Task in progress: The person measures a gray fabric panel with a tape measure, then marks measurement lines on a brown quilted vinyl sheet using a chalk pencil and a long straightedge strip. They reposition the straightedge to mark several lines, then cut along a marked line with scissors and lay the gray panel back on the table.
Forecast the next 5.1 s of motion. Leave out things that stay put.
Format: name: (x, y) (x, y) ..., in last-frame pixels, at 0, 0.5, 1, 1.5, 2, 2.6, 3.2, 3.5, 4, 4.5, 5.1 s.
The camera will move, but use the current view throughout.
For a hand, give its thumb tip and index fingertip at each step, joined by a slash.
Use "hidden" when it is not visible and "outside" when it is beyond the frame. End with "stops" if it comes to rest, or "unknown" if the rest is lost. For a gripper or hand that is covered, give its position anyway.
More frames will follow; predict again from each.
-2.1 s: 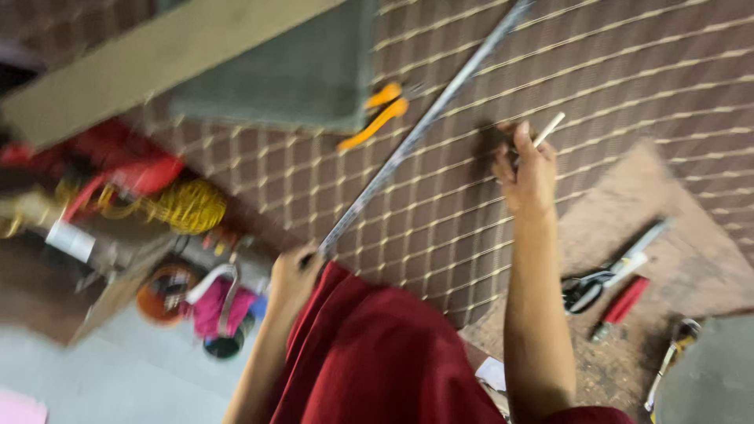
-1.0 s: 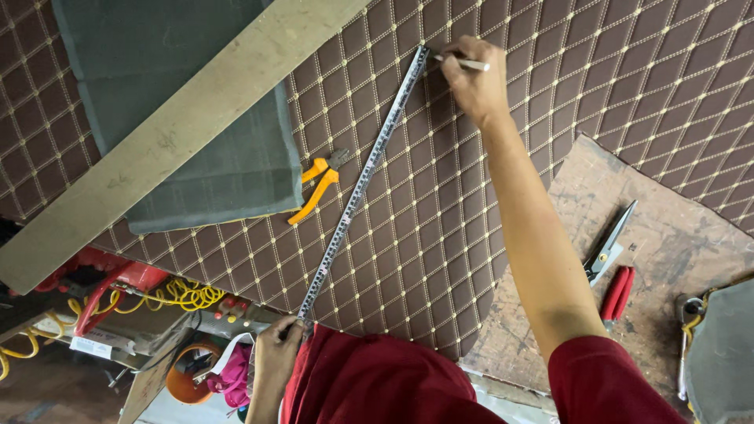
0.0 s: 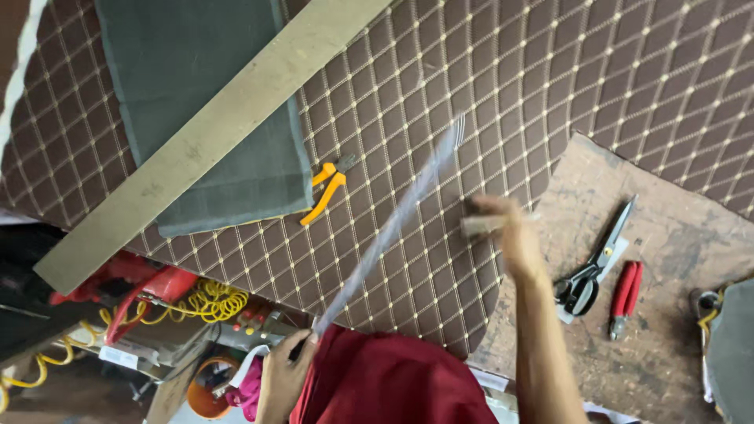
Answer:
black tape measure: (299, 347) (352, 310) (417, 263) stops
long beige straightedge strip: (218, 127) (218, 127) (218, 127) (265, 84) (432, 81) (437, 72) (442, 75) (438, 69) (443, 75) (451, 81) (445, 74)
white chalk pencil: (495, 221) (503, 274) (472, 291) (488, 294) (540, 223) (469, 126) (479, 128) (544, 172) (553, 184) stops
dark gray fabric panel: (203, 106) (203, 106) (203, 106) (203, 106) (203, 106) (220, 54) (162, 42) stops
left hand: (314, 339)/(311, 336) (383, 300)/(354, 261) (417, 241)/(419, 220) (319, 109)/(298, 45) (475, 163)/(514, 101) (337, 134)/(315, 88) (278, 118)/(275, 89) (350, 106)/(344, 74) (343, 108)/(335, 82) (345, 108)/(335, 80) (362, 111)/(341, 74)
right hand: (508, 202)/(477, 198) (488, 264)/(472, 259) (457, 289)/(475, 268) (477, 286)/(491, 273) (529, 216)/(550, 197) (434, 150)/(475, 96) (449, 145)/(493, 102) (509, 175)/(565, 146) (521, 182)/(570, 164) (520, 184)/(569, 166) (529, 183)/(578, 170)

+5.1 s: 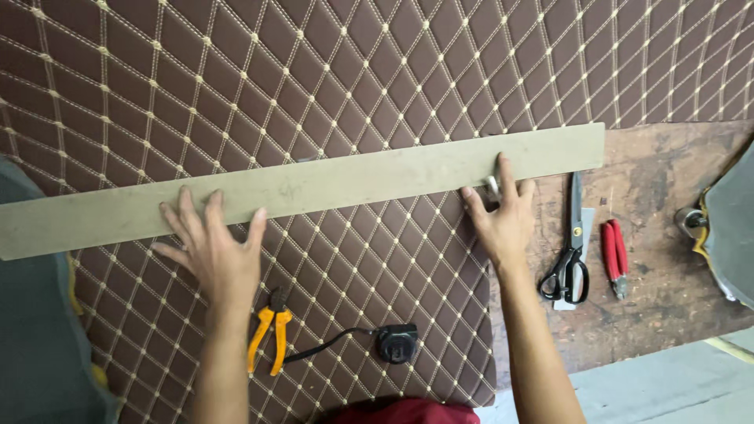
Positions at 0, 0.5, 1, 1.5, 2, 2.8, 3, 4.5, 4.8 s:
black tape measure: (397, 344) (397, 344) (397, 344) (397, 344) (397, 344) (397, 344) (397, 344) (382, 315) (211, 292)
long beige straightedge strip: (309, 187) (315, 188) (319, 187) (326, 183) (325, 185) (332, 185) (329, 186) (535, 161) (474, 251)
white chalk pencil: (492, 186) (492, 188) (493, 193) (387, 142) (322, 149) (566, 131) (588, 129) (636, 369) outside
left hand: (263, 215)/(220, 191) (290, 203)/(229, 173) (332, 192)/(239, 180) (332, 188)/(241, 176) (332, 189)/(241, 177) (328, 194)/(235, 178) (326, 196)/(235, 178) (403, 327)/(410, 299) (248, 298)/(244, 275)
right hand: (464, 193)/(505, 156) (463, 195)/(501, 161) (472, 191)/(507, 159) (394, 117)/(374, 145) (311, 154)/(303, 151) (557, 130)/(545, 128) (585, 124)/(564, 124) (610, 352)/(602, 352) (508, 407)/(498, 407)

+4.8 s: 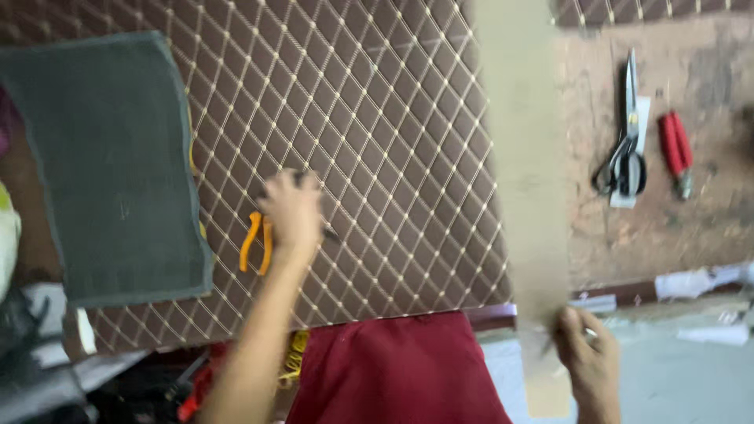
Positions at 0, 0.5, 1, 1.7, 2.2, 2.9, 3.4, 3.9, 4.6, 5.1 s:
black tape measure: (290, 184) (260, 177) stops
long beige straightedge strip: (527, 165) (370, 215) (369, 235) (359, 251) (358, 252) (359, 254) (358, 249) stops
white chalk pencil: (590, 334) (418, 351) (412, 379) (398, 386) (400, 386) (405, 381) (402, 366) stops
left hand: (318, 195)/(315, 175) (356, 110)/(338, 68) (349, 125)/(345, 96) (340, 120)/(342, 90) (337, 117)/(341, 97) (333, 118)/(342, 90) (332, 121)/(340, 91) (324, 124)/(337, 92) (326, 122)/(337, 92) (337, 123)/(337, 94)
right hand: (566, 316)/(555, 321) (407, 331)/(400, 333) (401, 363)/(400, 360) (387, 372)/(385, 370) (389, 370)/(386, 368) (394, 364)/(392, 360) (388, 353)/(387, 344) stops

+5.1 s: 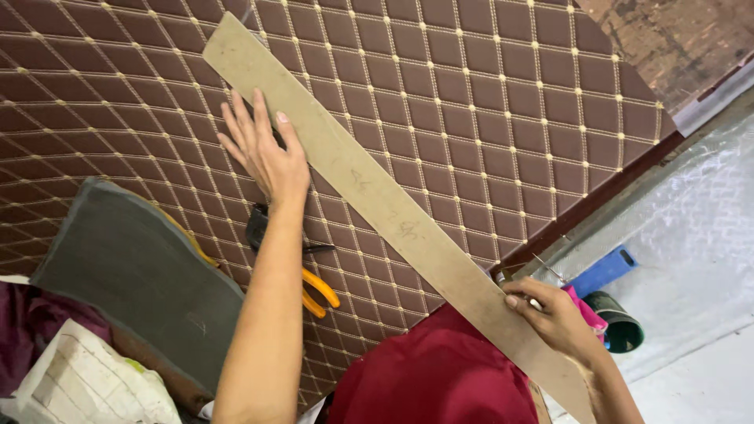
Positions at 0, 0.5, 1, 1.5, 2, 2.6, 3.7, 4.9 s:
long beige straightedge strip: (398, 221) (391, 216) (396, 221) (401, 223) (400, 219) (399, 218) (396, 214) (376, 194)
white chalk pencil: (533, 303) (522, 291) (524, 293) (609, 258) (527, 223) (457, 170) (390, 246) (273, 38)
left hand: (282, 118)/(258, 89) (282, 118)/(257, 92) (277, 117)/(253, 89) (283, 116)/(266, 81) (285, 115)/(267, 81) (287, 115)/(269, 81) (287, 120)/(264, 83) (332, 162)/(263, 71)
right hand: (508, 301)/(502, 294) (497, 286)/(494, 279) (499, 286)/(496, 279) (584, 234)/(568, 230) (598, 195)/(522, 190) (456, 214)/(441, 175) (387, 256)/(387, 245) (289, 49)/(279, 25)

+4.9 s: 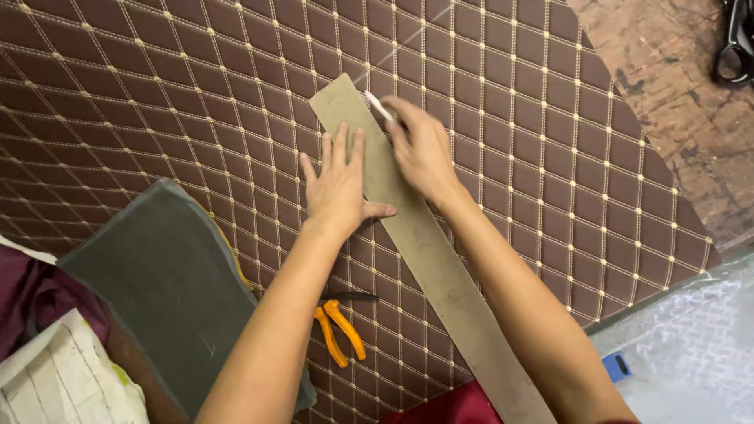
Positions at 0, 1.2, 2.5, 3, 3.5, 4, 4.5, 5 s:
long beige straightedge strip: (430, 259) (450, 291) outside outside outside stops
white chalk pencil: (381, 108) (551, 388) outside outside (692, 71) (696, 79) (702, 70) (706, 68)
left hand: (393, 219)/(355, 129) (389, 212)/(354, 132) (531, 155)/(510, 126) (556, 143)/(532, 113) (556, 145)/(532, 114) (626, 198)/(606, 161) (632, 216)/(615, 177) (633, 212)/(618, 174)
right hand: (392, 120)/(388, 99) (570, 414)/(558, 386) outside outside (710, 111)/(692, 75) (692, 112)/(687, 87) (697, 104)/(691, 81) (697, 101)/(693, 78)

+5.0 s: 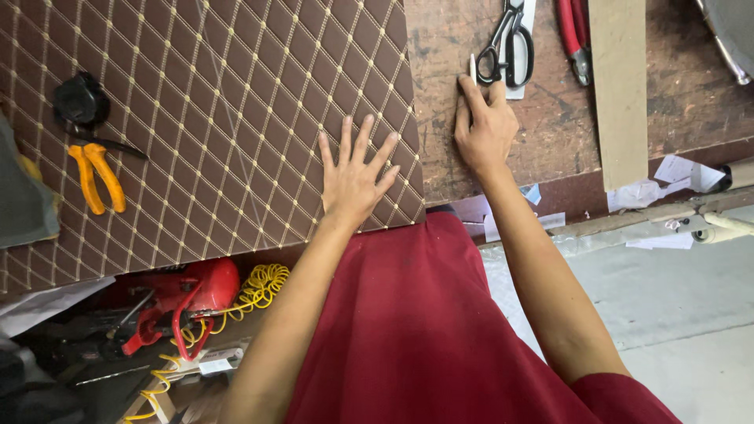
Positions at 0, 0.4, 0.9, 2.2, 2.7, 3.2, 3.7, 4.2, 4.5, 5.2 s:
white chalk pencil: (472, 71) (471, 69) (474, 67) (318, 122) (326, 117) (334, 195) (350, 195) (355, 199) (351, 173) (228, 55)
left hand: (396, 168)/(396, 133) (396, 170)/(395, 133) (398, 167)/(396, 129) (268, 188)/(247, 165) (231, 42)/(208, 0) (242, 47)/(217, 1) (235, 29)/outside (218, 16)/outside (224, 13)/outside outside
right hand: (461, 97)/(462, 74) (463, 99)/(462, 75) (463, 94)/(463, 75) (328, 131)/(323, 113) (334, 132)/(337, 115) (343, 203)/(342, 168) (354, 202)/(349, 165) (358, 204)/(351, 170) (340, 179)/(346, 154) (240, 65)/(230, 18)

